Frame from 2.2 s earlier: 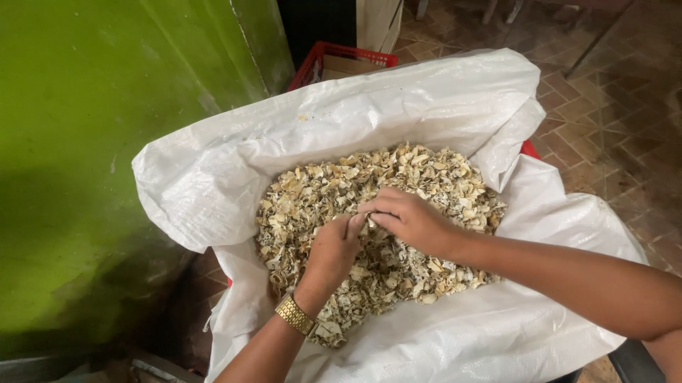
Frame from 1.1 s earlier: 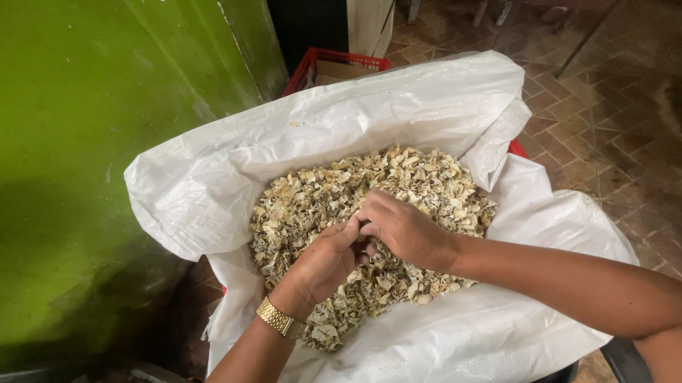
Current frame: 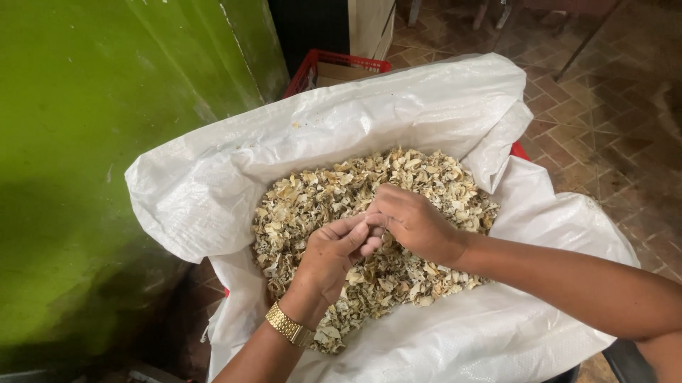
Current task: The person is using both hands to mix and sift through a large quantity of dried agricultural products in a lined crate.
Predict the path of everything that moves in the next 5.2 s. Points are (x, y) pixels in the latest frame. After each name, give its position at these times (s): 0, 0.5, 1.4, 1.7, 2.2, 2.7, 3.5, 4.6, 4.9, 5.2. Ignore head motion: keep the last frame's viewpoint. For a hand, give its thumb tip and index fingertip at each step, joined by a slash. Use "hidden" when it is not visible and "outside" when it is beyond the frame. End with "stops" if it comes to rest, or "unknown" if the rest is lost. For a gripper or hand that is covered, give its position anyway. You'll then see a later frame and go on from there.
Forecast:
left hand: (367, 225)/(374, 217) (359, 220)/(374, 235) (356, 214)/(363, 244) (359, 224)/(364, 237) (355, 220)/(367, 249) (360, 217)/(360, 228) (351, 213)/(369, 251) (337, 206)/(349, 238) (351, 211)/(355, 232) (338, 207)/(348, 234)
right hand: (368, 219)/(373, 223) (366, 222)/(374, 226) (360, 238)/(379, 239) (364, 224)/(363, 229) (367, 224)/(379, 241) (363, 218)/(351, 211) (366, 229)/(358, 224) (381, 222)/(377, 229) (378, 237)/(377, 243) (367, 268)/(361, 271)

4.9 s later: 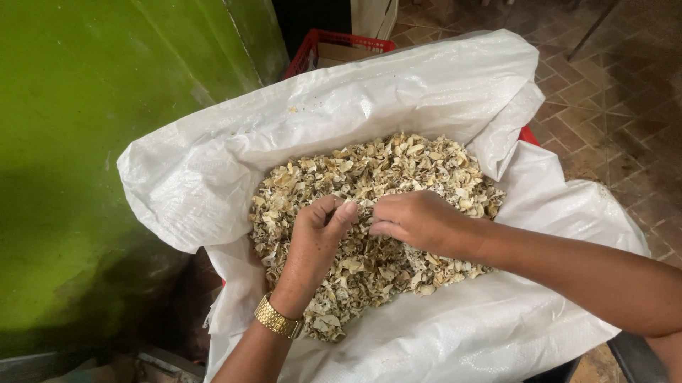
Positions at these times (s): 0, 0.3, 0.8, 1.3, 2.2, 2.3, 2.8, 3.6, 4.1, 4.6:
left hand: (351, 200)/(355, 221) (338, 195)/(348, 223) (336, 230)/(316, 214) (341, 253)/(343, 241) (343, 304)/(331, 281) (338, 302)/(330, 277) (326, 226)/(329, 223) (343, 204)/(349, 189) (323, 208)/(324, 210) (333, 214)/(333, 218)
right hand: (379, 226)/(378, 232) (368, 257)/(362, 260) (383, 221)/(384, 226) (376, 214)/(375, 215) (372, 251)/(372, 258) (363, 238)/(370, 240) (367, 221)/(386, 228) (328, 316)/(302, 325) (379, 268)/(370, 261) (374, 247)/(365, 249)

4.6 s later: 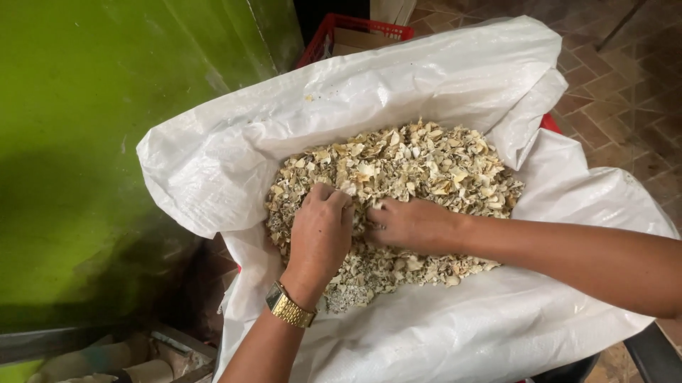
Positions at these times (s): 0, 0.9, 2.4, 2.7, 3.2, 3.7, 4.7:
left hand: (347, 206)/(347, 210) (351, 254)/(357, 249) (351, 268)/(350, 241) (359, 262)/(355, 237) (369, 229)/(371, 197) (362, 213)/(355, 218) (356, 215)/(353, 198)
right hand: (388, 240)/(379, 241) (404, 259)/(389, 274) (407, 275)/(395, 270) (400, 267)/(378, 257) (385, 209)/(380, 190) (391, 213)/(379, 178) (398, 231)/(378, 222)

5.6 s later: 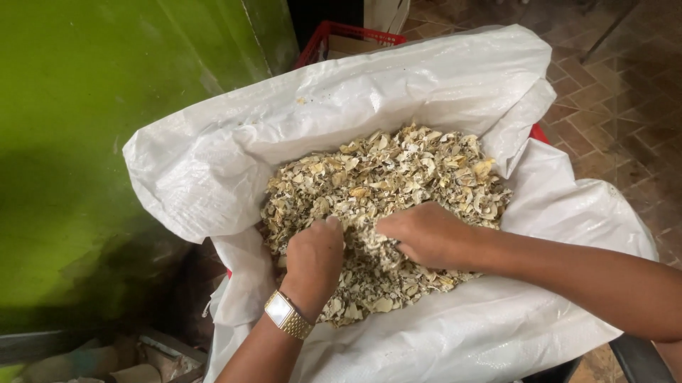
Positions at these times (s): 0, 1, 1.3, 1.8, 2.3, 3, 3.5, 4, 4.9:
pile of dried beige flakes: (377, 213) (386, 219) (382, 220) (380, 222) (376, 225) (372, 221) (374, 221) (375, 220) (369, 224)
left hand: (330, 245)/(330, 244) (375, 213)/(362, 182) (339, 253)/(369, 222) (357, 269)/(347, 196) (360, 261)/(354, 226) (351, 240)/(346, 237) (328, 236)/(334, 215) (352, 226)/(341, 225) (376, 279)/(397, 228)
right hand: (403, 237)/(379, 235) (387, 203)/(364, 183) (425, 164)/(440, 141) (395, 174)/(408, 179) (363, 245)/(370, 206) (403, 203)/(397, 184) (420, 195)/(374, 179) (415, 185)/(390, 179) (432, 240)/(445, 243)

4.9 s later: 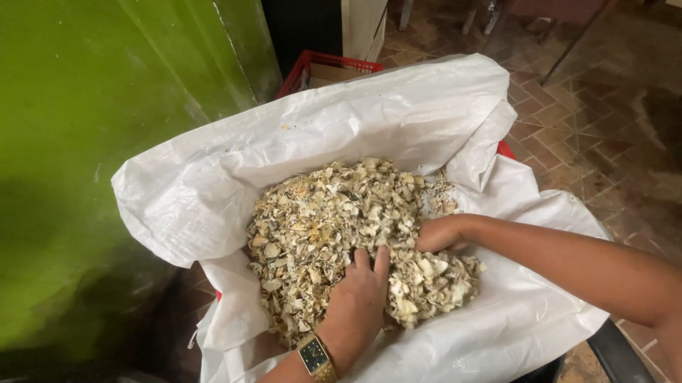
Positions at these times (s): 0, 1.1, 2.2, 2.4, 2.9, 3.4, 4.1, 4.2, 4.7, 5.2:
left hand: (364, 299)/(382, 247) (362, 267)/(355, 247) (364, 234)/(338, 228) (342, 218)/(359, 234) (332, 222)/(318, 210) (313, 235)/(324, 198) (304, 234)/(314, 196) (309, 238)/(319, 199) (371, 241)/(394, 214) (397, 323)/(366, 303)
right hand: (416, 257)/(429, 259) (374, 215)/(383, 218) (371, 244)/(391, 217) (377, 223)/(401, 205) (385, 187)/(409, 188) (408, 198)/(386, 179) (415, 192)/(376, 175) (419, 192)/(376, 171) (420, 191)/(412, 175) (433, 264)/(450, 261)

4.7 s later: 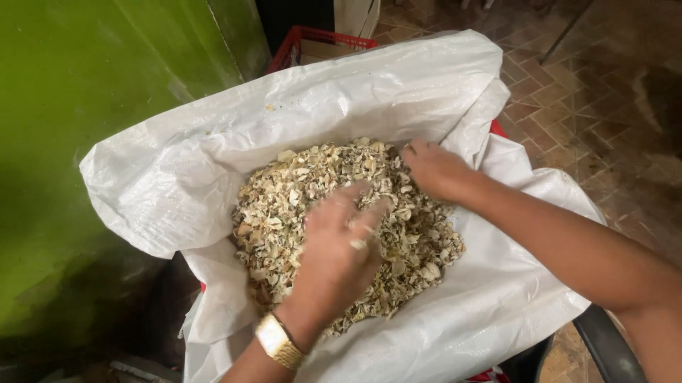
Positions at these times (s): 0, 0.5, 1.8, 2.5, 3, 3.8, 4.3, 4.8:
left hand: (364, 229)/(387, 200) (390, 310)/(359, 291) (333, 248)/(338, 220) (345, 221)/(328, 212) (361, 240)/(363, 245) (343, 238)/(358, 213) (325, 227)/(353, 210) (311, 205)/(314, 193)
right hand: (413, 176)/(404, 160) (426, 250)/(443, 247) (395, 208)/(412, 214) (362, 263)/(341, 215) (376, 217)/(381, 225) (380, 197)/(372, 204) (376, 279)/(367, 272) (390, 214)/(387, 208)

